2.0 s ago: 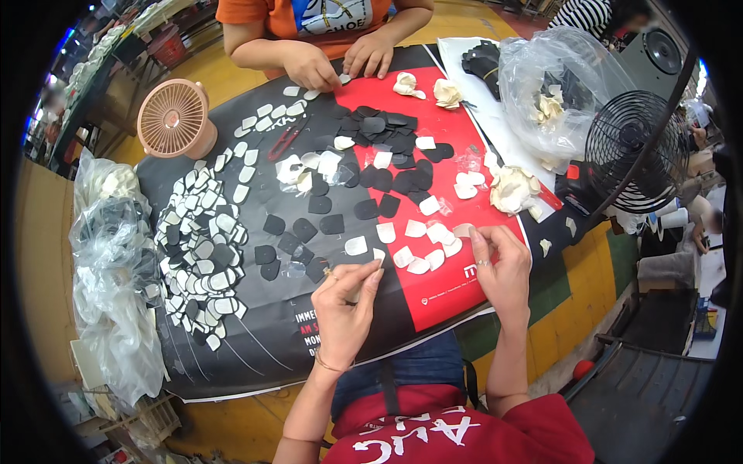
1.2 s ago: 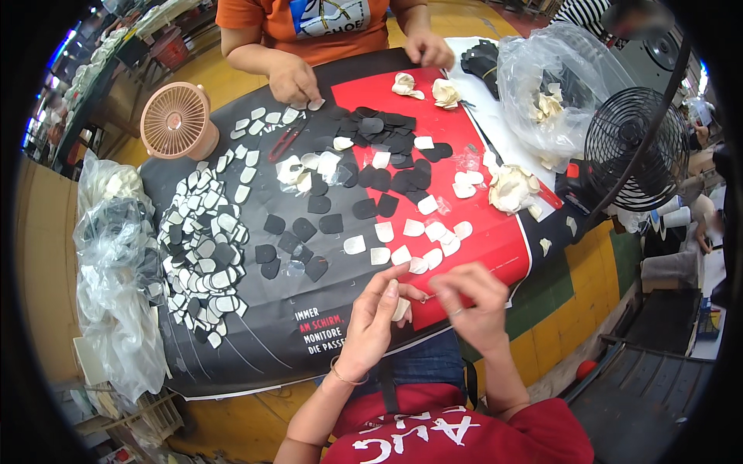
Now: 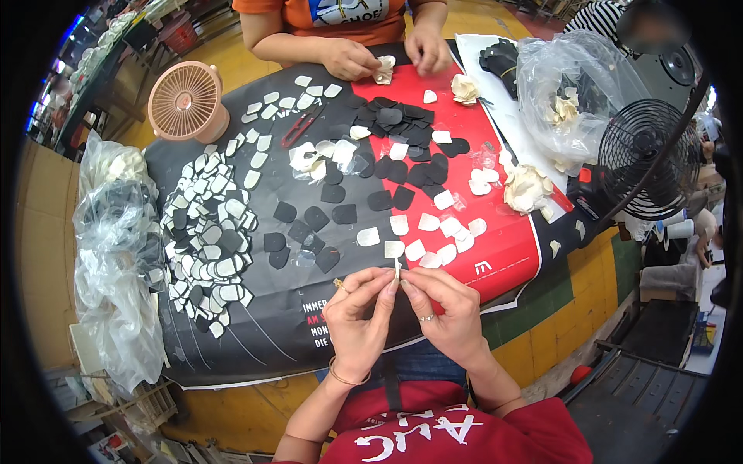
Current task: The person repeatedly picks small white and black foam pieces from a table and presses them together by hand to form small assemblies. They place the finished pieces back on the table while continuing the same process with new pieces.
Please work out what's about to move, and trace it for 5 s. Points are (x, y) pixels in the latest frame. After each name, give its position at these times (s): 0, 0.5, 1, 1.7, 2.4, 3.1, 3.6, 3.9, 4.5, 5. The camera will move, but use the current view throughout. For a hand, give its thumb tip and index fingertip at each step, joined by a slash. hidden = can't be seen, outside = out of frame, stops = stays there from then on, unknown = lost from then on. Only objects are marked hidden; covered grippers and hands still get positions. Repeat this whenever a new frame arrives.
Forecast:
white foam piece: (397, 270) (399, 268) (350, 257) (405, 269) (404, 269) (413, 283) (428, 264) (428, 263) (428, 261) (410, 291)
white foam piece: hidden hidden (425, 257) (392, 244) stops
left hand: (392, 286)/(393, 271) (394, 287)/(395, 271) (344, 273)/(346, 261) (400, 284)/(401, 266) (388, 277)/(387, 266) (409, 290)/(411, 279) (199, 118)/(163, 94) (194, 123)/(171, 98) (177, 115)/(170, 105) (317, 285)/(321, 266)
right hand: (407, 285)/(405, 269) (407, 284)/(408, 268) (437, 269)/(436, 260) (414, 283)/(410, 269) (421, 281)/(419, 269) (414, 282)/(418, 270) (422, 278)/(431, 271) (413, 275)/(420, 271) (424, 277)/(431, 273) (411, 284)/(410, 280)

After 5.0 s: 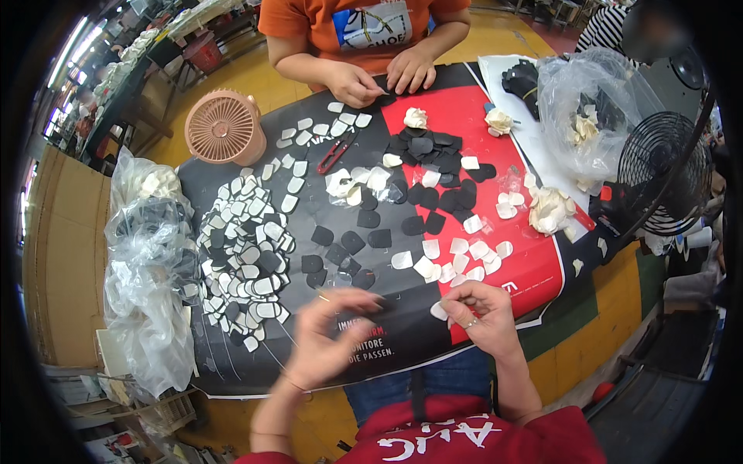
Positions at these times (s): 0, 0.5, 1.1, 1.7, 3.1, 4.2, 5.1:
white foam piece: (440, 311) (419, 315) (420, 306) (431, 301) (435, 300) (438, 296) (439, 281)
left hand: (353, 305)/(357, 288) (411, 322)/(415, 314) (413, 323)/(413, 310) (419, 320)/(423, 307) (419, 315)/(426, 306) (425, 310)/(429, 303) (396, 291)/(404, 281)
right hand: (441, 305)/(440, 301) (435, 318)/(429, 306) (435, 311)/(440, 304) (433, 318)/(436, 310) (435, 318)/(437, 309) (438, 312)/(442, 305) (446, 295)/(443, 277)

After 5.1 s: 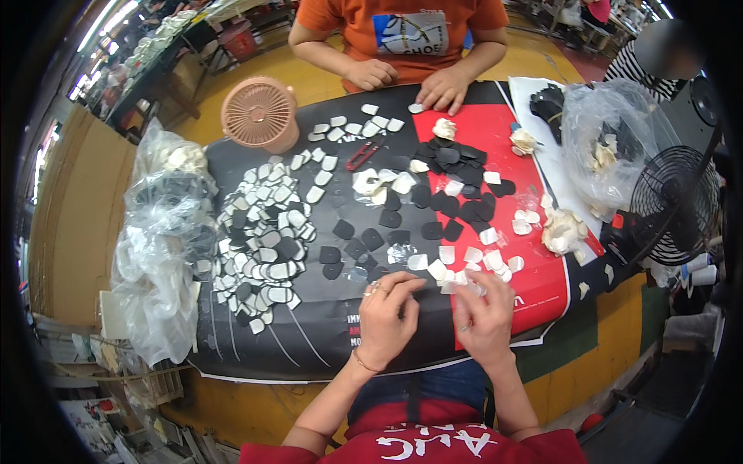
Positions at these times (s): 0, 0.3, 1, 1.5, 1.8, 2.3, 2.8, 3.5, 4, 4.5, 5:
small pink desk fan: (260, 115) (260, 115) (260, 115) (266, 114) (270, 112) (146, 239) (188, 328) (183, 311) stops
white foam piece: (417, 262) (417, 262) (417, 262) (417, 262) (417, 262) (417, 262) (417, 262) (417, 262) (417, 262) (419, 266) (411, 278)
left hand: (408, 292)/(417, 282) (358, 290)/(352, 278) (295, 308)/(280, 294) (253, 106)/(238, 102) (261, 104)/(246, 95) (113, 250)/(124, 230) (165, 335)/(157, 326) (161, 343)/(157, 333) (417, 349)/(412, 316) (377, 322)/(380, 305) (402, 325)/(382, 318)
right hand: (455, 301)/(455, 283) (425, 300)/(422, 281) (390, 330)/(390, 314) (402, 334)/(403, 323) (406, 331)/(406, 323) (406, 327)/(407, 319) (405, 327)/(406, 317) (401, 332)/(402, 320) (434, 281)/(438, 265) (422, 278)/(432, 262) (416, 286)/(429, 264)

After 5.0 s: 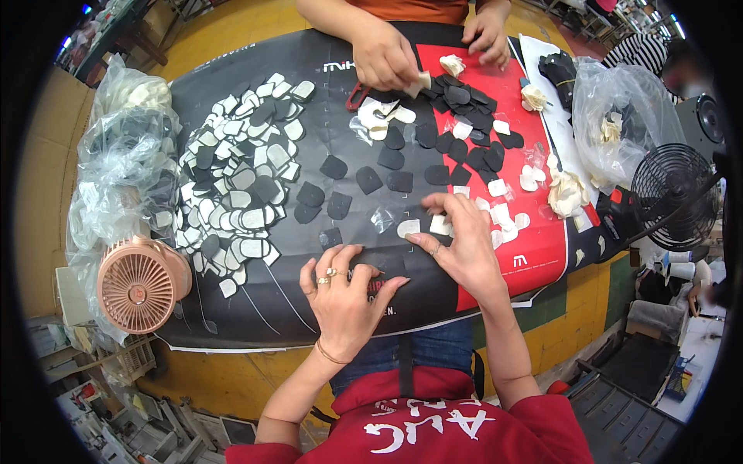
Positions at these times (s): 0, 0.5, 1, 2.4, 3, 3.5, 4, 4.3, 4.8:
white foam piece: (409, 229) (406, 237) (425, 298) (399, 267) (397, 277) (397, 274) stops
left hand: (396, 281)/(375, 274) (390, 271)/(380, 244) (392, 290)/(387, 269) (383, 301)/(387, 275) (389, 308)/(387, 287) (385, 308)/(387, 286) stops
right hand: (414, 237)/(428, 214) (409, 241)/(418, 227) (431, 279)/(442, 262) (407, 266)/(407, 257) (406, 275)/(406, 271) (404, 272)/(405, 269) (400, 276)/(408, 250) (404, 273)/(419, 245) (407, 269)/(426, 255)

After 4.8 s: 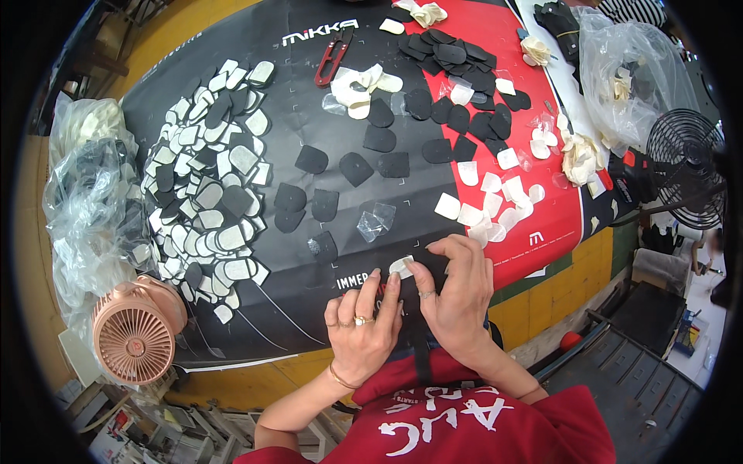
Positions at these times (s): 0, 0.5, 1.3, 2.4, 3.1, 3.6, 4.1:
white foam piece: (402, 267) (400, 267) (256, 296) stops
white foam piece: (448, 206) (448, 206) (475, 218) (424, 282) (439, 267) (430, 271) (413, 271)
left hand: (391, 304)/(393, 278) (389, 303)/(386, 279) (302, 307)/(250, 294) (418, 289)/(414, 265) (383, 284)/(352, 250) (405, 315)/(401, 277) (413, 312)/(405, 283)
right hand: (414, 262)/(434, 244) (413, 248)/(432, 235) (447, 213)/(460, 198) (436, 300)/(443, 257) (447, 266)/(447, 241) (439, 268)/(437, 260) (428, 261)/(422, 258)

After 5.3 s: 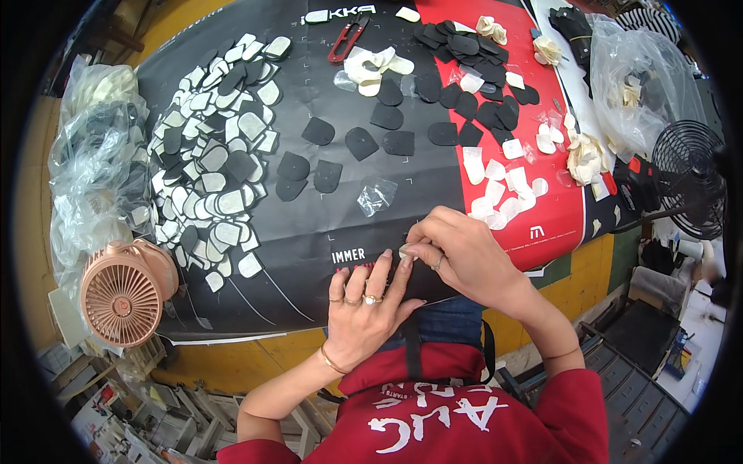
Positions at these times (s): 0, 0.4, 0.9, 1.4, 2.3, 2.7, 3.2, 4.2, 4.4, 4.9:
white foam piece: (406, 252) (411, 254) (409, 265) (423, 269) (413, 257) (411, 254) (411, 255) (270, 228) (263, 225) hidden
black foam piece: (321, 218) (321, 218) (321, 218) (321, 218) (384, 245) (411, 256) (411, 256) (270, 229) (263, 223) hidden
left hand: (414, 300)/(405, 261) (412, 302)/(406, 262) (396, 274)/(392, 259) (400, 261)/(396, 253) (392, 282)/(402, 264) (392, 283)/(404, 261) (390, 280)/(404, 261) (295, 264)/(274, 244) (278, 225)/(258, 210) (298, 231)/(293, 225)
right hand: (411, 251)/(417, 242) (418, 248)/(424, 241) (422, 263)/(430, 254) (429, 270)/(439, 261) (419, 256)/(426, 250) (422, 253)/(426, 249) (416, 247)/(430, 249) (441, 227)/(451, 225) (434, 231)/(443, 227) (429, 235)/(437, 229)

